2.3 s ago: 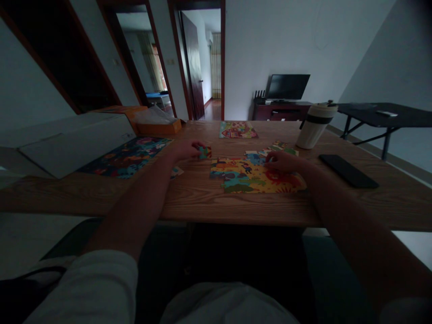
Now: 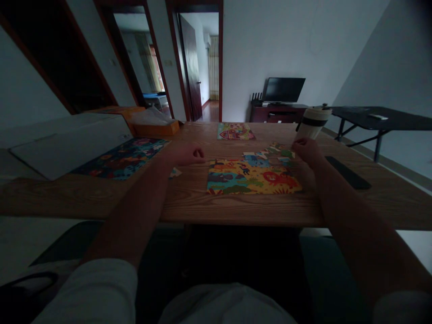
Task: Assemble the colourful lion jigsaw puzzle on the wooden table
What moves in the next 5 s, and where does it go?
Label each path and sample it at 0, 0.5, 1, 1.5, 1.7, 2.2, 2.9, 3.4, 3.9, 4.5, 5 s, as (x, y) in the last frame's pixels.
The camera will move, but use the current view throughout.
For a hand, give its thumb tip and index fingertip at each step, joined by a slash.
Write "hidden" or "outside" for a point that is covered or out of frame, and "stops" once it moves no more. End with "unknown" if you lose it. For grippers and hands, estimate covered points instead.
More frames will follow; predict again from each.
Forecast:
partly assembled lion jigsaw puzzle: (252, 178) (252, 178) (252, 178) (241, 186) (241, 189) stops
green and orange corner puzzle piece: (215, 191) (215, 191) (215, 191) (198, 199) (197, 202) stops
blue and cream puzzle piece: (283, 159) (281, 159) (277, 160) (268, 166) (268, 168) (270, 165) (259, 160) (256, 162) stops
left hand: (206, 163)/(202, 160) (197, 170)/(187, 170) (206, 165)/(200, 162) (217, 170)/(216, 164) stops
right hand: (290, 146)/(290, 146) (280, 162)/(286, 162) (277, 164)/(278, 163) (270, 169)/(268, 166) (269, 172)/(268, 167) (269, 163)/(272, 160) (256, 163)/(254, 159) (254, 166)/(250, 165) (264, 158)/(270, 151) (264, 156)/(263, 151) (273, 156)/(270, 157)

